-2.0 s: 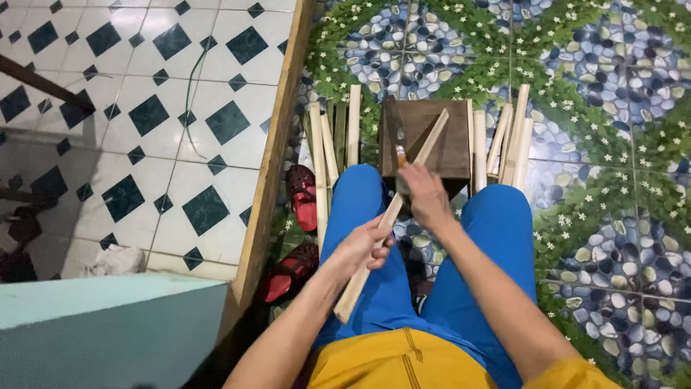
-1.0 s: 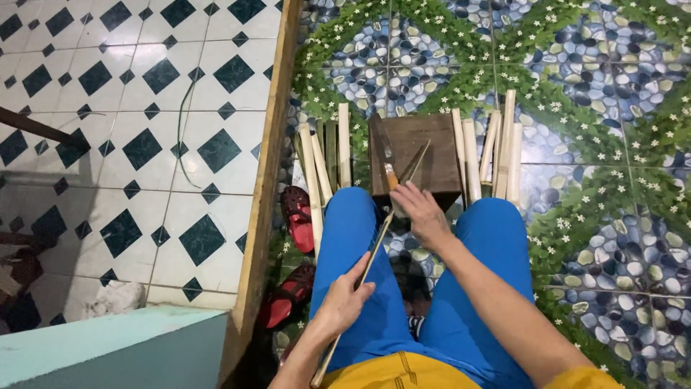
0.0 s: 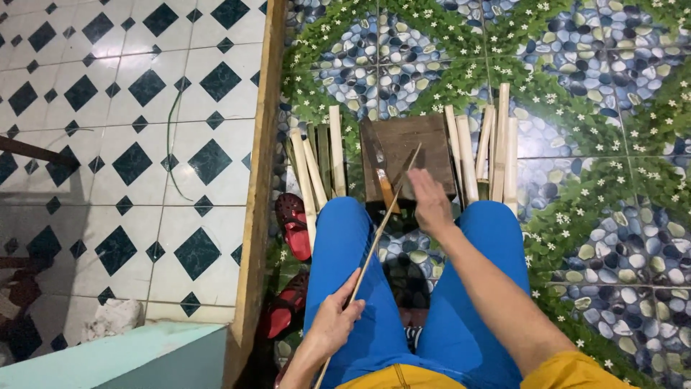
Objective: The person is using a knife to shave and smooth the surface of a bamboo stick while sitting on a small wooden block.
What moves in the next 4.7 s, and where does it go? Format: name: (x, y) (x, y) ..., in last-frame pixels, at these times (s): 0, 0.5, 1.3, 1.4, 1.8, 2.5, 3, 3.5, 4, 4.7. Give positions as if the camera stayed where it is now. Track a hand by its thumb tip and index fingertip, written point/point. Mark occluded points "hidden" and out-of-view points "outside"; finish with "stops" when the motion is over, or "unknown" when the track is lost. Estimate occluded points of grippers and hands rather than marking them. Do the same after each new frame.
split bamboo strip: (371, 252) (373, 244) (369, 256) (367, 257) (371, 245) (370, 252) (366, 257) (361, 264) (361, 269) (356, 259)
small gray sandpaper piece: (409, 187) (404, 181) (411, 156) (407, 161) (398, 172) (409, 175) (388, 197) (382, 209) (401, 192) (396, 190)
left hand: (360, 299)/(358, 268) (360, 298)/(357, 268) (361, 295)/(357, 269) (359, 297)/(356, 270) (359, 295)/(355, 270) (360, 293)/(355, 274) (358, 288)/(361, 276) (359, 287)/(364, 275) (359, 285)/(366, 280) (344, 275)/(363, 272)
right hand: (433, 199)/(410, 171) (431, 193)/(403, 163) (430, 171)/(414, 142) (432, 179)/(410, 148) (419, 187)/(399, 156) (428, 185)/(415, 159) (416, 209)/(387, 182) (412, 218)/(378, 194) (427, 207)/(405, 176) (423, 202)/(397, 173)

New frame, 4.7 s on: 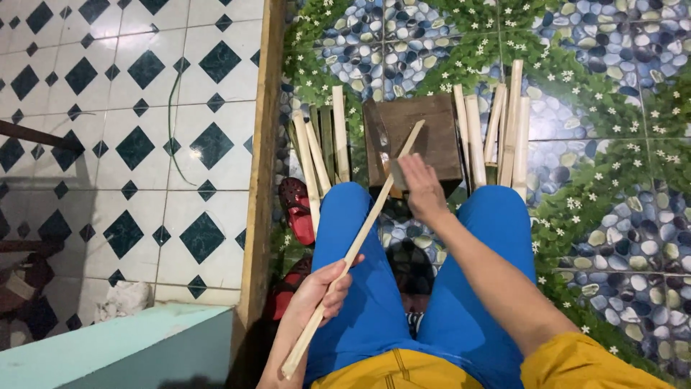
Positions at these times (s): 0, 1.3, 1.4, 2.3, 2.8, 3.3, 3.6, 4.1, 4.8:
small gray sandpaper piece: (398, 175) (393, 182) (387, 194) (411, 169) (412, 166) (414, 163) (417, 162) (425, 157) (415, 156)
left hand: (344, 263)/(363, 259) (345, 266)/(360, 252) (346, 266)/(361, 251) (360, 267)/(373, 256) (355, 265)/(371, 255) (352, 263)/(370, 254) (352, 261)/(369, 255) (351, 259)/(368, 252) (343, 252)/(364, 247)
right hand: (426, 187)/(399, 158) (422, 193)/(392, 166) (420, 200)/(388, 174) (433, 182)/(408, 155) (427, 176)/(413, 149) (424, 181)/(413, 148) (426, 179)/(417, 146) (432, 170)/(435, 146) (427, 175)/(420, 140)

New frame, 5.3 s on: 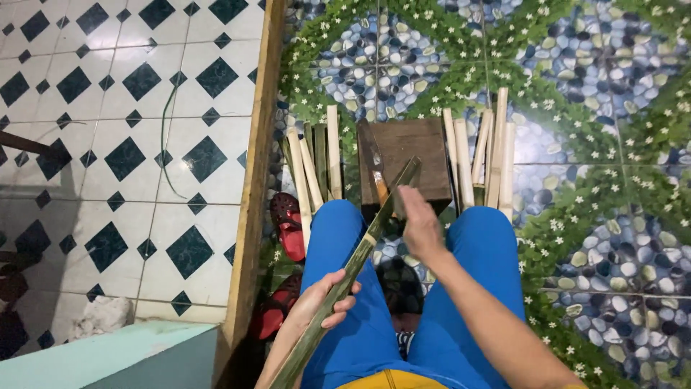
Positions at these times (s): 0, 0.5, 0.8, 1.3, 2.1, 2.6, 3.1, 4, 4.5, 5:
split bamboo strip: (351, 272) (341, 282) (351, 281) (361, 295) (359, 297) (356, 302) (355, 301) (353, 306) (351, 313) (357, 306)
small gray sandpaper piece: (399, 203) (377, 227) (398, 220) (391, 246) (408, 234) (466, 187) (434, 209) (426, 219) (473, 175) (454, 181)
left hand: (345, 269)/(357, 291) (340, 269)/(354, 286) (343, 283)/(361, 282) (355, 293)/(375, 292) (351, 309)/(373, 300) (348, 313)/(367, 297) (346, 312)/(364, 303) (348, 316)/(364, 302) (346, 322)/(363, 312) (353, 313)/(368, 309)
right hand: (422, 217)/(401, 188) (402, 239)/(375, 212) (426, 236)/(395, 200) (417, 265)/(388, 226) (440, 251)/(406, 215) (480, 206)/(470, 176) (460, 229)/(432, 189) (453, 229)/(424, 198) (491, 191)/(478, 155) (474, 202)/(458, 163)

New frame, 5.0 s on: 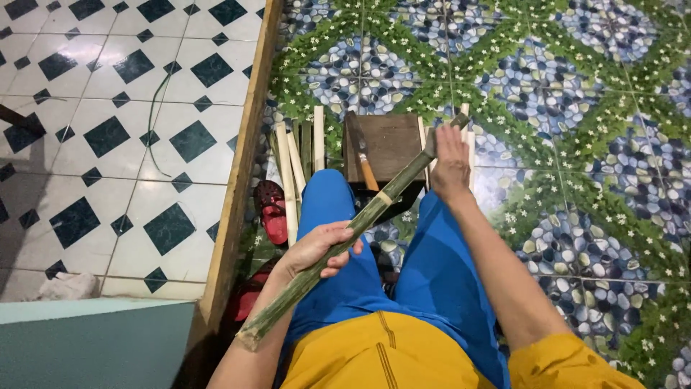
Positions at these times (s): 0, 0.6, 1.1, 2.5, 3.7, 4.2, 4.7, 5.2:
split bamboo strip: (355, 227) (362, 222) (357, 222) (365, 208) (361, 195) stops
small gray sandpaper piece: (432, 144) (361, 207) (366, 195) (365, 194) (360, 201) (363, 192) (346, 228) (344, 232)
left hand: (352, 230)/(364, 231) (365, 229)/(371, 219) (364, 234)/(370, 216) (372, 216)/(379, 199) (342, 249)/(353, 213) (340, 249)/(361, 225) (313, 213)/(355, 223) (307, 215)/(350, 227)
right hand: (447, 162)/(436, 127) (383, 213)/(354, 191) (389, 199)/(364, 177) (376, 197)/(360, 182) (370, 204)/(358, 186) (383, 198)/(360, 177) (347, 254)/(339, 211) (354, 233)/(337, 212)

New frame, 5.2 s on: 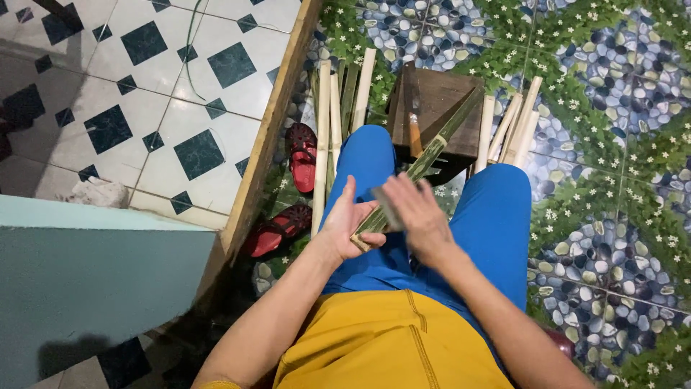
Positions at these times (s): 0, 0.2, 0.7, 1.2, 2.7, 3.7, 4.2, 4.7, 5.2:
small gray sandpaper piece: (388, 207) (397, 191) (408, 180) (393, 195) (394, 188) (382, 212) (403, 191) (401, 188) (391, 189)
left hand: (350, 179)/(395, 203) (350, 171)/(404, 198) (372, 172)/(400, 201) (376, 175)/(398, 200) (367, 171)/(402, 198) (353, 170)/(400, 191) (383, 201)/(386, 205) (389, 200)/(389, 219) (382, 197)/(393, 198)
right hand: (397, 210)/(385, 184) (401, 212)/(399, 168) (430, 193)/(412, 172) (405, 209)/(392, 193) (411, 199)/(396, 188) (399, 226)/(379, 210) (427, 201)/(404, 186) (419, 200)/(397, 185) (417, 206)/(389, 187)

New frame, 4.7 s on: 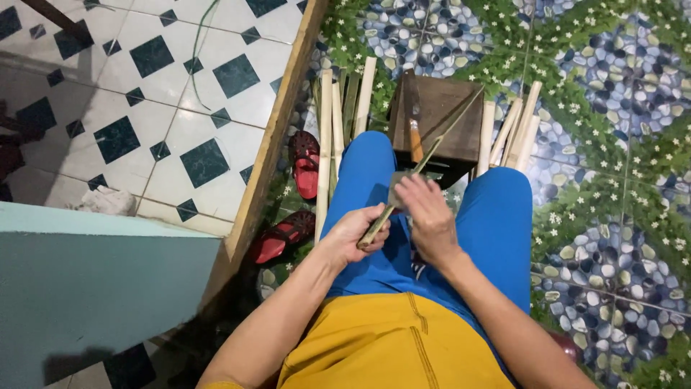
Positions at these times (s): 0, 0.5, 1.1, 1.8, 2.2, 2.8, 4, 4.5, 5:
small gray sandpaper piece: (399, 189) (391, 190) (422, 159) (399, 181) (422, 165) (407, 170) (417, 162) (438, 145) (425, 149)
left hand: (389, 202)/(389, 220) (382, 199)/(394, 200) (382, 193)/(383, 208) (379, 203)/(390, 204) (376, 202)/(388, 200) (375, 198)/(388, 195) (386, 205)/(387, 210) (386, 210)/(394, 202) (391, 203)/(395, 200)
right hand: (418, 201)/(396, 186) (416, 207)/(388, 189) (443, 174)/(426, 151) (413, 190)/(394, 176) (446, 183)/(422, 156) (427, 183)/(407, 162) (443, 179)/(422, 151) (455, 166)/(447, 132) (439, 170)/(431, 136)

